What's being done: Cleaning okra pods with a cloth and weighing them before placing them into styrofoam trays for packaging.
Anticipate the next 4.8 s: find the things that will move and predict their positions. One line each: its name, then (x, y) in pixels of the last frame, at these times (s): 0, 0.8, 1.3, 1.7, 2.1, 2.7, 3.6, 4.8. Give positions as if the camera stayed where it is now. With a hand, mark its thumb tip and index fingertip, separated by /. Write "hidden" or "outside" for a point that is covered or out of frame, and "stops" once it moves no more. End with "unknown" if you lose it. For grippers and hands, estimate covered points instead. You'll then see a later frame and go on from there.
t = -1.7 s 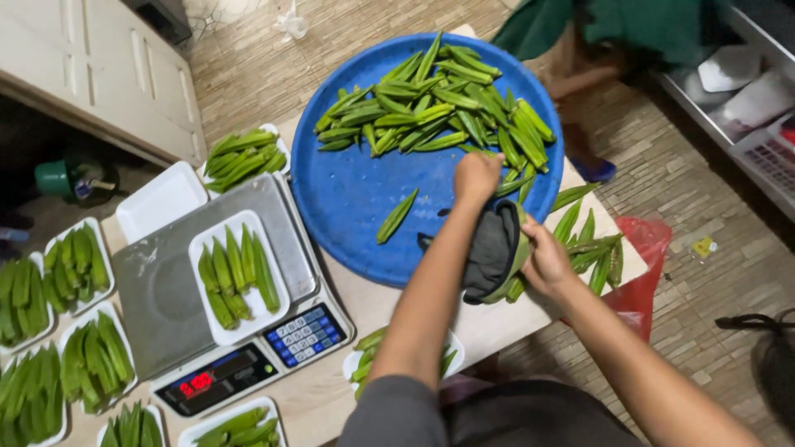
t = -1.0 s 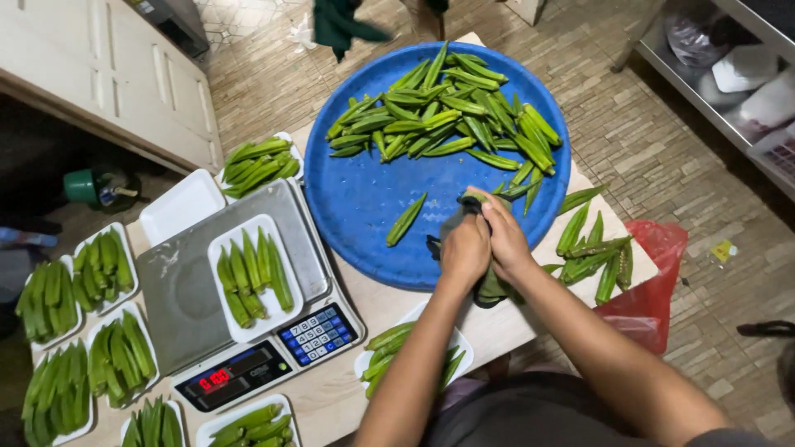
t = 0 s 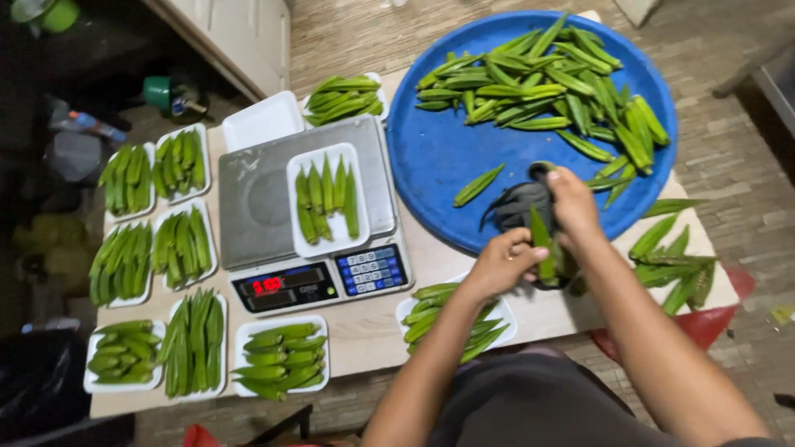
dark grey and green cloth: (525, 214) (537, 235) (539, 233) (546, 233) (552, 255) (541, 235) (563, 224) (534, 247)
green okra pod: (542, 242) (332, 210) (326, 201) hidden hidden hidden hidden hidden
green okra pod: (540, 123) (540, 123) (540, 123) (540, 123) (531, 124) (570, 166) (533, 187) (478, 168)
left hand: (544, 254)/(543, 241) (336, 203)/(333, 198) (345, 203)/(335, 207) (413, 175)/(397, 170) (550, 142)/(557, 129) (546, 180)/(547, 163) (526, 214)/(533, 207) (485, 191)/(472, 175)
right hand: (554, 172)/(548, 165) (565, 185)/(554, 192) (565, 184)/(557, 183) (600, 191)/(588, 187) (605, 228)/(595, 223) (578, 192)/(571, 184) (606, 171)/(601, 167) (553, 201)/(544, 208)

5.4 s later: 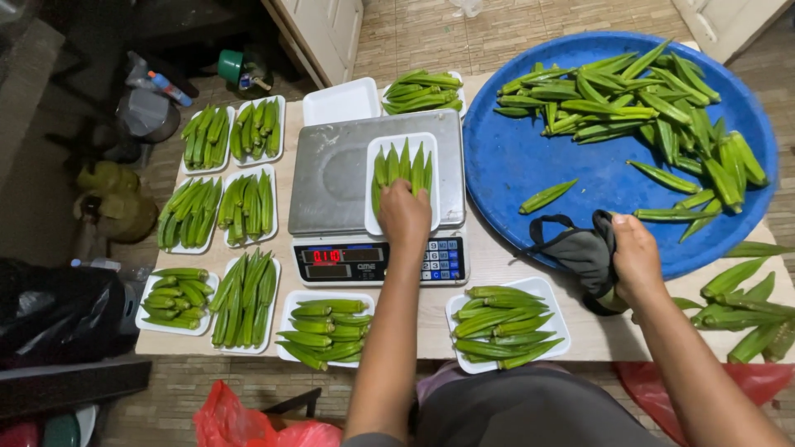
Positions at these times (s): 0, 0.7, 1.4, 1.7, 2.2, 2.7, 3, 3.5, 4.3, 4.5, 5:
dark grey and green cloth: (588, 258) (590, 254) (600, 276) (605, 274) (601, 255) (589, 243) (594, 239) (604, 235) (591, 268) (595, 263) (601, 284)
green okra pod: (663, 176) (663, 176) (645, 178) (636, 195) (618, 228) (615, 244) (618, 248) (622, 254) (578, 207) (582, 223) (618, 243)
left hand: (419, 192)/(409, 188) (438, 205)/(414, 195) (654, 198)/(659, 191) (642, 197)/(644, 199) (617, 234)/(623, 225) (611, 260)/(606, 246) (602, 261)/(598, 254) (610, 263)/(609, 254) (583, 206)/(577, 206) (584, 215)/(577, 206) (622, 248)/(625, 232)
right hand: (619, 215)/(607, 228) (634, 210)/(619, 212) (630, 245)/(630, 247) (633, 244)/(634, 241) (630, 209)/(637, 205) (620, 195)/(620, 196) (637, 191)/(634, 192) (657, 190)/(656, 189) (586, 217)/(583, 211) (602, 210)/(606, 198) (623, 208)/(607, 210)

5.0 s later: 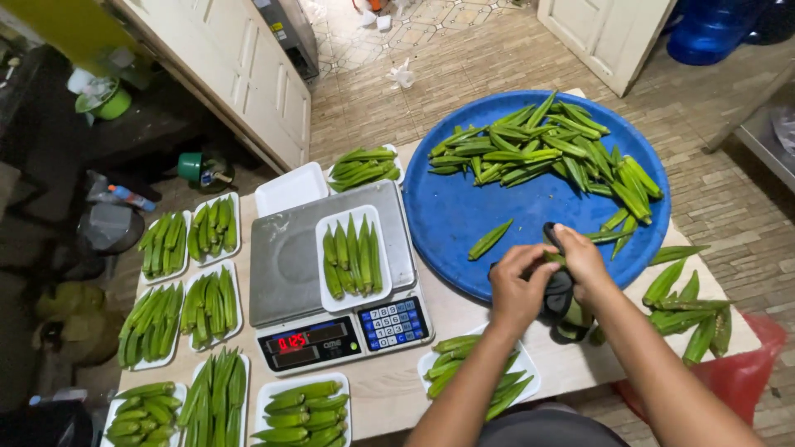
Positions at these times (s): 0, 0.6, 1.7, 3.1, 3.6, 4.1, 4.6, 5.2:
dark grey and green cloth: (563, 298) (562, 296) (553, 276) (561, 286) (559, 268) (568, 274) (551, 288) (554, 271)
green okra pod: (554, 258) (554, 270) (340, 228) hidden hidden hidden hidden hidden
green okra pod: hidden hidden hidden hidden (544, 191) (563, 240) (541, 243) (532, 236)
left hand: (559, 262)/(557, 248) (555, 273)/(562, 263) (346, 232)/(348, 231) (523, 140)/(534, 172) (543, 210)/(545, 212) (565, 256)/(561, 249) (547, 239)/(533, 237) (530, 231)/(531, 223)
right hand: (561, 226)/(549, 230) (552, 218)/(547, 232) (577, 223)/(571, 232) (582, 256)/(579, 246) (578, 225)/(574, 211) (552, 207)/(550, 201) (543, 219)/(538, 214) (578, 217)/(569, 218)

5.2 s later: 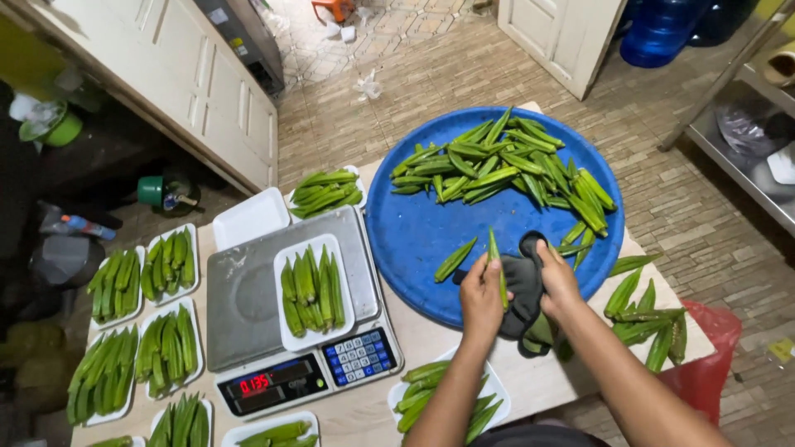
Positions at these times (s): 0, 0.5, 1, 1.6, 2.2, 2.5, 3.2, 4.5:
dark grey and green cloth: (523, 296) (533, 317) (513, 292) (518, 293) (529, 292) (529, 288) (545, 303) (535, 322)
green okra pod: (497, 267) (507, 285) (318, 308) (284, 280) hidden hidden hidden hidden
green okra pod: hidden hidden hidden hidden hidden hidden (444, 187) (503, 269)
left hand: (494, 263)/(495, 253) (510, 288)/(509, 295) (317, 313)/(315, 307) (295, 284)/(295, 297) (306, 308)/(312, 327) (456, 363)/(451, 378) (461, 192)/(460, 189) (514, 281)/(502, 259)
right hand: (543, 241)/(535, 241) (505, 246)/(501, 244) (509, 239)/(511, 236) (530, 242)/(536, 238) (543, 246)/(543, 241) (546, 240)/(542, 245) (587, 258)/(572, 257) (512, 241)/(505, 255)

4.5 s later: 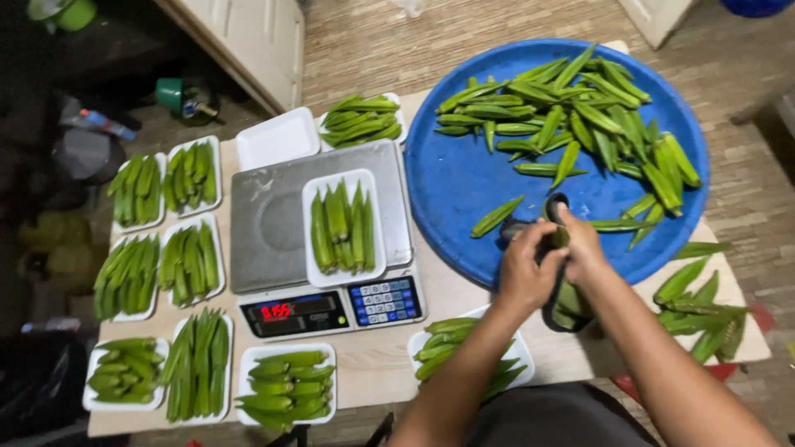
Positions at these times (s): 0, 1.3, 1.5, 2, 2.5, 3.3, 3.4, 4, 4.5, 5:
dark grey and green cloth: (565, 292) (549, 262) (546, 259) (570, 269) (551, 256) (553, 307) (548, 301) (560, 253) (535, 258) (529, 254)
green okra pod: (556, 236) (344, 191) hidden hidden hidden hidden hidden hidden hidden hidden
green okra pod: (566, 163) (566, 163) (566, 163) (566, 163) (565, 224) (532, 230) (534, 240) (538, 229) (463, 207) (312, 237)
left hand: (566, 250)/(557, 225) (355, 207)/(344, 198) (420, 193)/(410, 181) (556, 179)/(557, 177) (573, 178)/(585, 162) (536, 241)/(535, 220) (541, 244)/(543, 226) (529, 260)/(529, 248) (495, 217)/(481, 217) (318, 264)/(308, 245)
right hand: (559, 204)/(547, 217) (570, 202)/(553, 210) (573, 208)/(555, 214) (641, 219)/(624, 214) (588, 198)/(582, 172) (547, 220)/(561, 188) (545, 212)/(544, 186) (554, 186)/(553, 185) (534, 207)/(528, 214) (544, 212)/(536, 217)

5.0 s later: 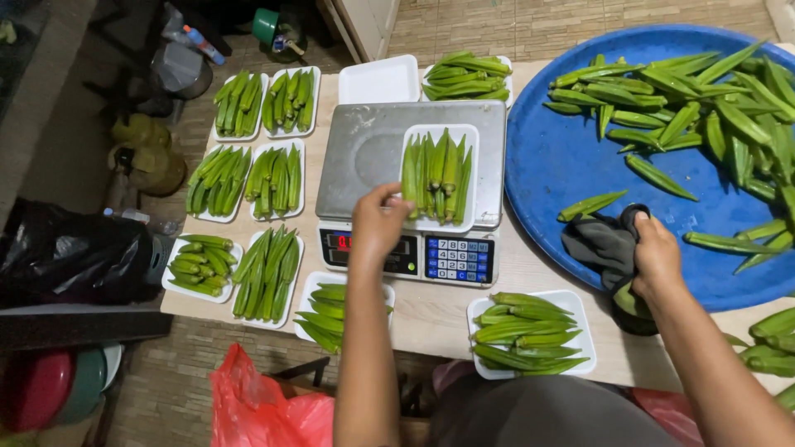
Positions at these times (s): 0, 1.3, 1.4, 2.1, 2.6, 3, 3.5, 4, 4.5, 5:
dark grey and green cloth: (610, 253) (606, 256) (606, 256) (652, 260) (686, 285) (677, 287) (668, 281) (664, 307) (664, 266) (638, 274)
green okra pod: (410, 178) (416, 152) (416, 153) (417, 163) stops
green okra pod: hidden hidden hidden hidden hidden hidden hidden hidden (647, 217) (567, 129)
small green okra pod: hidden hidden hidden hidden hidden hidden (577, 154) (578, 172) stops
left hand: (411, 204)/(401, 185) (417, 161)/(417, 149) (418, 158)/(417, 149) (572, 216)/(569, 217) (661, 157)/(648, 146) (643, 131)/(638, 129) (612, 158)/(614, 154) (696, 243)/(689, 237) (654, 249)/(650, 227) (574, 170)/(553, 150)
right hand: (642, 213)/(630, 216) (640, 216)/(632, 212) (640, 216)/(631, 214) (711, 216)/(686, 216) outside/(762, 249) (779, 265)/(765, 249) (761, 248)/(747, 234) (717, 221)/(713, 198) (714, 205)/(697, 202) (644, 228)/(648, 219)

